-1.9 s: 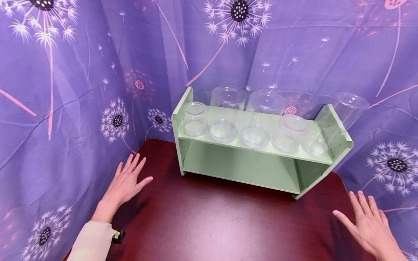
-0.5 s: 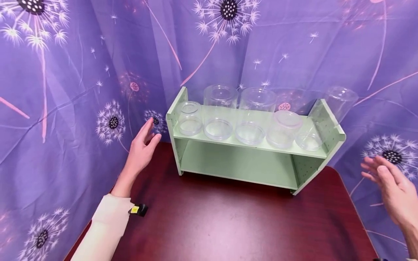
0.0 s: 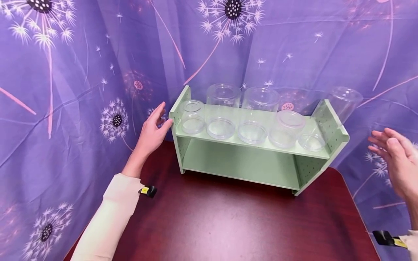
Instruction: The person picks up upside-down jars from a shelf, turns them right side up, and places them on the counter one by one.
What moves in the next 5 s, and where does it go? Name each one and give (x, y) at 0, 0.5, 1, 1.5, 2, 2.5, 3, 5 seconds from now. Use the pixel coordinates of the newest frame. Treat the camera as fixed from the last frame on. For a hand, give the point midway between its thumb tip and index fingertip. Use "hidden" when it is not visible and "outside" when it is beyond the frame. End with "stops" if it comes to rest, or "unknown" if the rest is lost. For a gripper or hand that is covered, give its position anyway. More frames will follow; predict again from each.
tall narrow clear plastic jar: (329, 119) (329, 119) (329, 119) (329, 119) (329, 119) (328, 119) (329, 119) (368, 156)
left hand: (171, 111) (177, 106) (181, 109) (180, 111) stops
right hand: (388, 135) (382, 118) (369, 107) (352, 105) (342, 102) (340, 101) (345, 100) (391, 144)

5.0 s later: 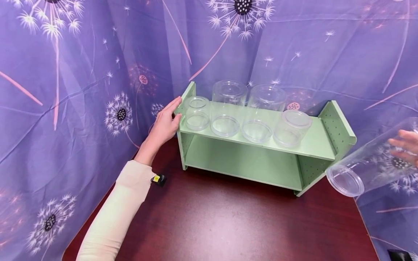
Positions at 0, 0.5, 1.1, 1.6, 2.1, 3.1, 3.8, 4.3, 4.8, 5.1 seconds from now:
tall narrow clear plastic jar: (377, 159) (365, 179) (344, 196) (323, 202) (305, 203) (283, 202) (274, 200) (264, 201) (257, 199) (255, 198)
left hand: (183, 106) (183, 106) (184, 106) (184, 105) (183, 105) (181, 148) (219, 187) (230, 202) (235, 206) (238, 209)
right hand: (402, 147) (392, 164) (369, 181) (344, 188) (324, 189) (303, 191) (293, 190) (283, 190) (278, 189) (277, 188)

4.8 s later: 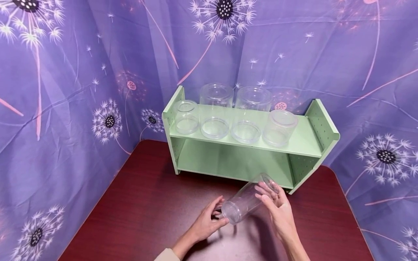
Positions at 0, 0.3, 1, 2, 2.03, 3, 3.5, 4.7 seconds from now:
tall narrow clear plastic jar: (248, 199) (247, 198) (245, 196) (239, 193) (239, 193) (208, 192) (195, 188) (166, 176)
left hand: (227, 208) (230, 210) (228, 204) (216, 196) (215, 196) (190, 189) (178, 185) (156, 167)
right hand: (267, 188) (266, 187) (268, 186) (293, 178) (296, 177) (356, 143) (338, 129) (334, 128)

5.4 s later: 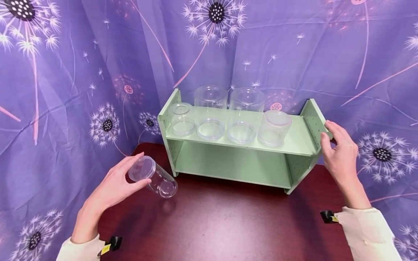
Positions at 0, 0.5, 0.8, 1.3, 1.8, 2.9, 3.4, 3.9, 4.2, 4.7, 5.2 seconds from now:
tall narrow clear plastic jar: (154, 178) (162, 187) (164, 188) stops
left hand: (151, 167) (162, 175) (164, 178) (165, 179) (167, 178) (158, 164) (156, 136) (169, 110) (178, 104) (183, 105) (184, 109)

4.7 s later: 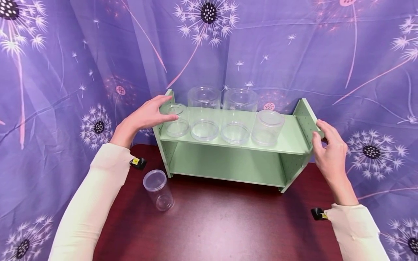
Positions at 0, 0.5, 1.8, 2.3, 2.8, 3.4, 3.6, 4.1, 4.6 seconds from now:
small short clear plastic jar: (176, 120) (176, 120) (176, 120) (169, 115) (163, 116) (160, 130) (164, 135) (178, 156) (184, 166)
left hand: (177, 106) (178, 110) (179, 111) (171, 105) (166, 108) (161, 120) (165, 126) (179, 147) (183, 158)

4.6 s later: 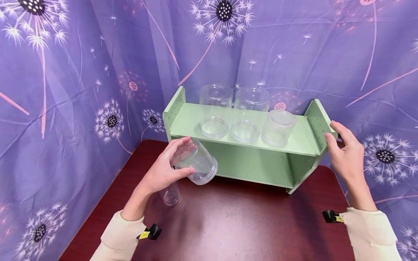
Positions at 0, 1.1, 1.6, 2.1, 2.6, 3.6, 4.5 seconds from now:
small short clear plastic jar: (196, 162) (212, 176) (221, 184) (227, 187) (235, 193) (242, 198) (247, 198)
left hand: (195, 155) (209, 167) (217, 175) (223, 180) (229, 187) (235, 190) (235, 191)
right hand: (332, 128) (338, 164) (311, 178) (283, 187) (256, 201) (250, 201) (258, 199)

